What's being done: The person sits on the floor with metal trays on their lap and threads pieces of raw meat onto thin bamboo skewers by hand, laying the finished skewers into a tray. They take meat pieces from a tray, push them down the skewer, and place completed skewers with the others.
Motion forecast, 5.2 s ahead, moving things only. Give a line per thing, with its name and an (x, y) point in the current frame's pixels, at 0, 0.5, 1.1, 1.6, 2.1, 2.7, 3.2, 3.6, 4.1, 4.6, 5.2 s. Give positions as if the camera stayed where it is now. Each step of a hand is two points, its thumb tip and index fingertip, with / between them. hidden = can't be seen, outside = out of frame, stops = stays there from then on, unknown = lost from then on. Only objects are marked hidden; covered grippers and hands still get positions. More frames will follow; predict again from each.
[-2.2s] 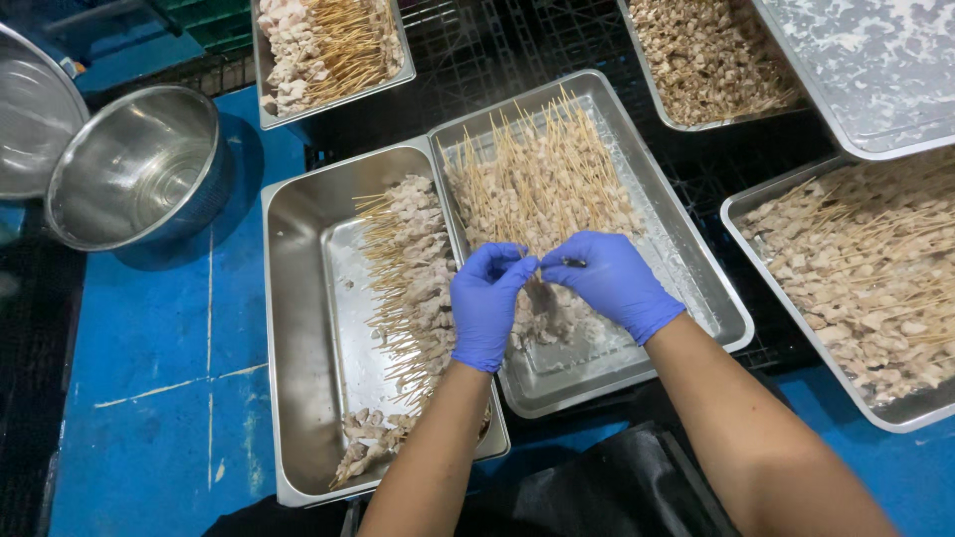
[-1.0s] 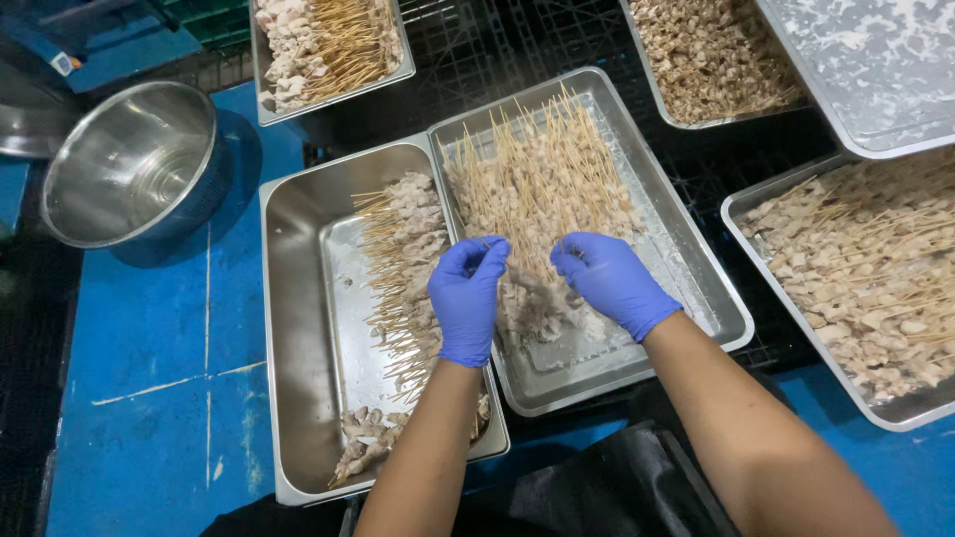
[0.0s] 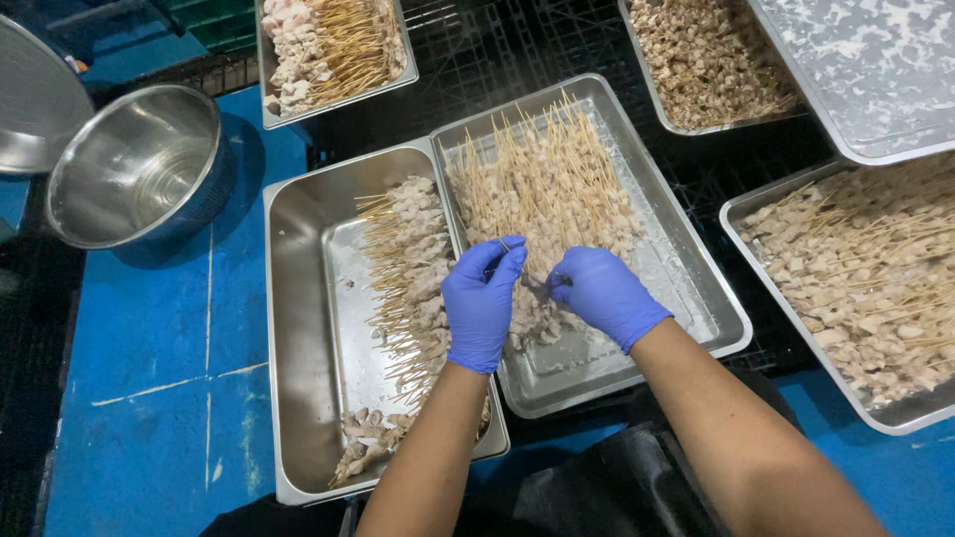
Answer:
meat skewer: (533, 291) (522, 286) (388, 187) (394, 184) hidden hidden hidden hidden hidden hidden hidden
meat skewer: (554, 303) (554, 301) (570, 263) (558, 261) (557, 264) (545, 264) (539, 256) (535, 255) (504, 230) (394, 174) (406, 190)
left hand: (519, 253)/(516, 241) (498, 256)/(495, 240) (342, 179)/(330, 175) (380, 185)/(358, 167) (549, 251)/(553, 234) (536, 259)/(536, 244) (537, 261)/(534, 244) (536, 261)/(532, 248) (477, 226)/(479, 215) (366, 176)/(362, 183) (376, 189)/(342, 180)
right hand: (552, 295)/(553, 290) (556, 290)/(558, 287) (565, 252)/(570, 242) (556, 249)/(560, 242) (558, 263)/(555, 260) (547, 266)/(535, 224) (545, 258)/(520, 222) (539, 262)/(512, 221) (540, 255)/(533, 197) (543, 237)/(541, 193) (542, 235)/(539, 201)

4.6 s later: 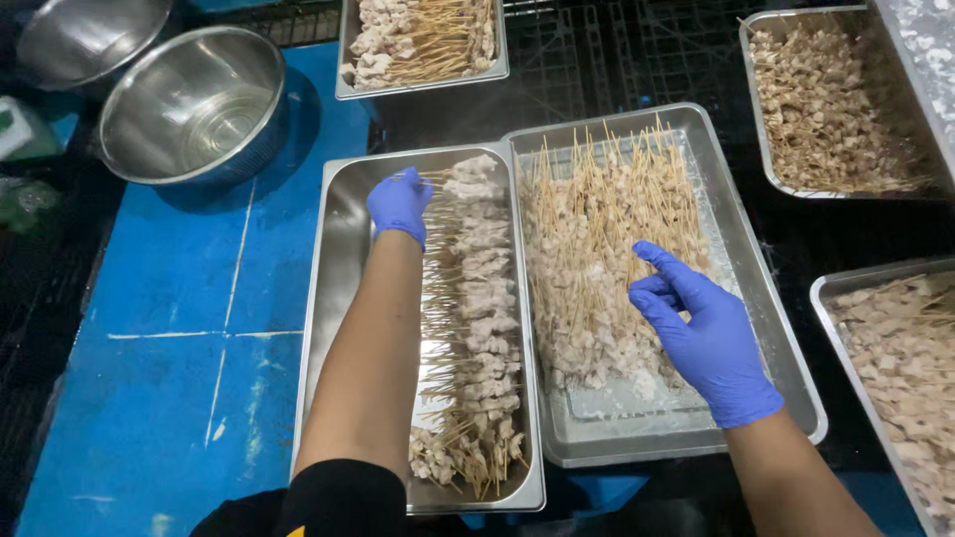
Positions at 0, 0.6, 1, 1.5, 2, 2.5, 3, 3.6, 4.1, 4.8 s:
meat skewer: (463, 178) (470, 195) hidden hidden hidden hidden hidden hidden hidden hidden
bunch of meat skewers: hidden hidden hidden hidden (591, 344) (572, 373) (535, 434) (588, 382) (627, 344) (625, 333)
meat skewer: hidden hidden hidden hidden hidden hidden hidden (478, 355) (469, 215) hidden
left hand: (432, 174)/(426, 179) (440, 189)/(405, 172) (496, 308)/(491, 267) (443, 434)/(448, 401) (444, 422)/(445, 393) (467, 416)/(472, 394) (524, 434)/(530, 408) (439, 340)/(440, 330) (423, 207)/(422, 200) (620, 356)/(607, 332)
right hand: (636, 299)/(643, 248) (634, 296)/(636, 255) (602, 299)/(601, 278) (568, 308)/(573, 289) (579, 320)/(585, 314) (588, 360)/(590, 346) (547, 424)/(545, 401) (621, 359)/(630, 344) (645, 321)/(651, 310) (633, 317)/(633, 307)

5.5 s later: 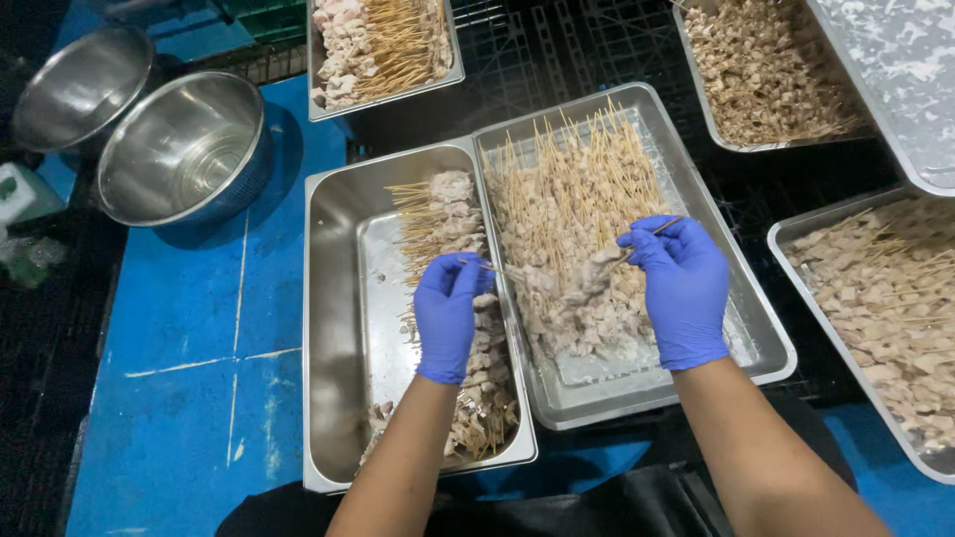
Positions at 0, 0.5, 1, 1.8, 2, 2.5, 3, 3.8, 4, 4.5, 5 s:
bunch of meat skewers: (604, 267) (601, 270) (584, 277) (597, 282) (600, 268) (598, 275) (590, 279) (584, 285) (593, 276) (595, 259) (587, 264)
meat skewer: (522, 276) (443, 224) hidden hidden hidden hidden hidden hidden hidden hidden hidden
meat skewer: hidden hidden hidden (550, 311) (505, 278) (450, 241) (446, 253) hidden hidden hidden hidden
meat skewer: hidden hidden hidden hidden hidden hidden hidden hidden (560, 318) (451, 254) (446, 267)
left hand: (471, 263)/(473, 259) (393, 212)/(396, 214) (529, 276)/(530, 261) (530, 285)/(529, 280) (460, 266)/(461, 266) (403, 223)/(405, 225) (404, 235)/(403, 233) (576, 301)/(570, 295) (544, 297)/(539, 294) (412, 247)/(411, 243) (428, 280)/(402, 268)
right hand: (640, 233)/(641, 227) (629, 235)/(630, 228) (594, 247)/(599, 239) (609, 243)/(612, 237) (627, 234)/(634, 230) (628, 233)/(635, 225) (618, 235)/(625, 228) (591, 253)/(593, 252) (603, 245)/(605, 251) (619, 232)/(613, 236) (608, 238)/(601, 236)

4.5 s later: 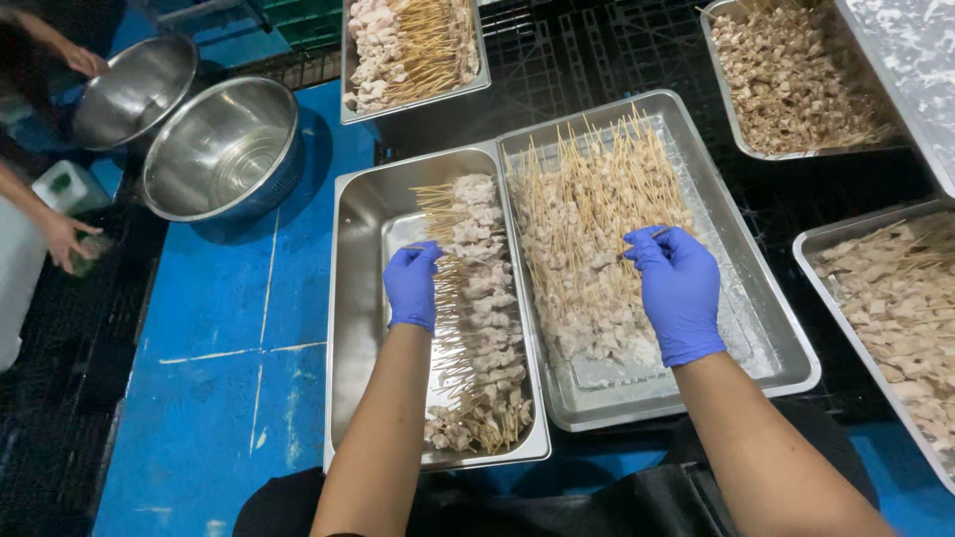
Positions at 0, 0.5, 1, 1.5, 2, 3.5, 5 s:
bunch of meat skewers: (613, 261) (606, 265) (470, 299) (447, 290) hidden hidden hidden
bunch of meat skewers: hidden hidden hidden hidden (590, 262) (495, 360) (518, 372)
left hand: (434, 246)/(433, 242) (448, 278)/(423, 266) (413, 341)/(403, 315) (390, 339)/(379, 317) (399, 348)/(392, 317) (451, 368)/(457, 335) (484, 396)/(482, 367)
right hand: (639, 234)/(632, 238) (627, 240)/(620, 238) (488, 299)/(466, 284) (452, 294)/(437, 291) (581, 242)/(575, 233) (524, 336)/(522, 322) (519, 348)/(514, 332)

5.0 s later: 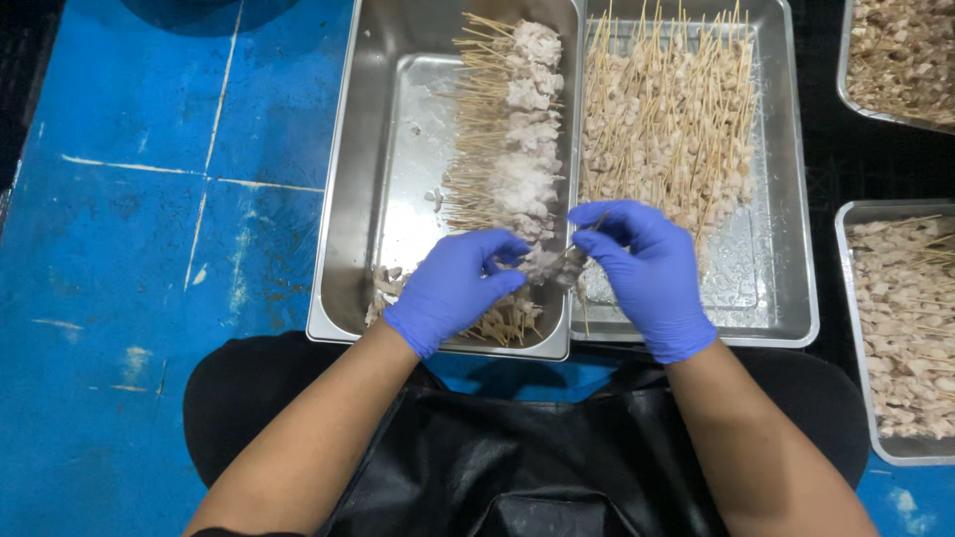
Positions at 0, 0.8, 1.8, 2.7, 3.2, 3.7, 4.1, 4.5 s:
bunch of meat skewers: (567, 263) (566, 243) (501, 260) hidden hidden hidden hidden hidden
meat skewer: (530, 264) (506, 277) hidden hidden hidden hidden hidden hidden
left hand: (520, 280)/(522, 249) (488, 268)/(486, 263) (421, 258)/(432, 246) (467, 263)/(462, 263) (476, 273)/(478, 275) (424, 257)/(419, 245) (438, 247)/(434, 233) (448, 245)/(445, 229)
right hand: (579, 237)/(578, 218) (590, 220)/(593, 194) (500, 286)/(468, 254) (599, 274)/(592, 265) (514, 281)/(476, 240) (495, 255)/(488, 219) (600, 188)/(611, 180) (576, 189)/(586, 188)

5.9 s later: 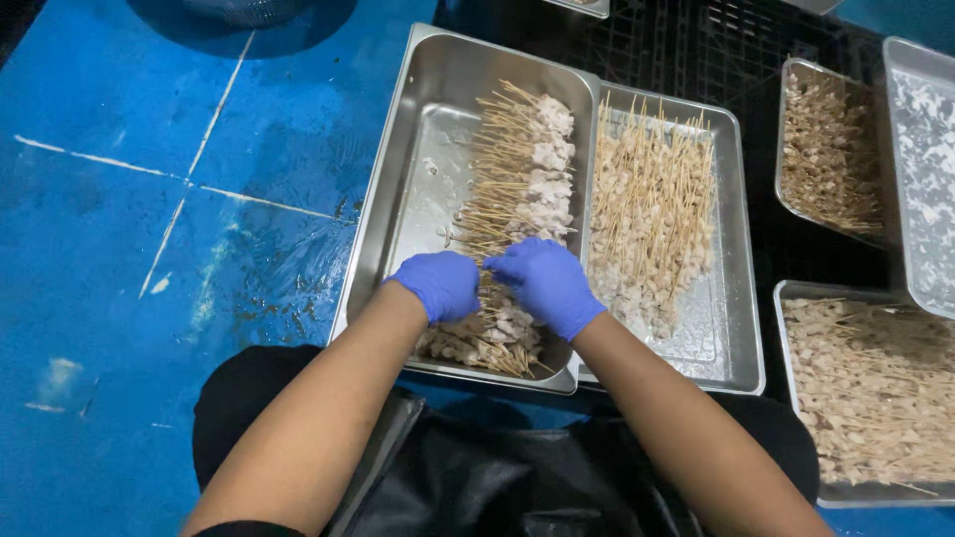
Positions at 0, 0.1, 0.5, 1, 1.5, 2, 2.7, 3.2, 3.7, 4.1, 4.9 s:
bunch of meat skewers: hidden hidden hidden hidden hidden (673, 296) (672, 297) (685, 276) (578, 292) (560, 292) (561, 288)
left hand: (472, 301)/(463, 291) (464, 288)/(456, 281) (464, 278)/(471, 265) (459, 287)/(470, 264) (468, 278)/(478, 257) (465, 277)/(474, 258) (471, 278)/(478, 254) (494, 276)/(495, 254) (569, 277)/(573, 251) (577, 289)/(586, 260) (552, 297)/(560, 263)
right hand: (500, 278)/(488, 267) (506, 266)/(497, 254) (482, 336)/(473, 324) (570, 264)/(574, 260) (670, 273)/(687, 266) (670, 266)/(674, 262) (668, 269)/(677, 268) (714, 254)/(712, 248) (604, 283)/(600, 272) (565, 291)/(562, 283) (565, 295)/(569, 259)

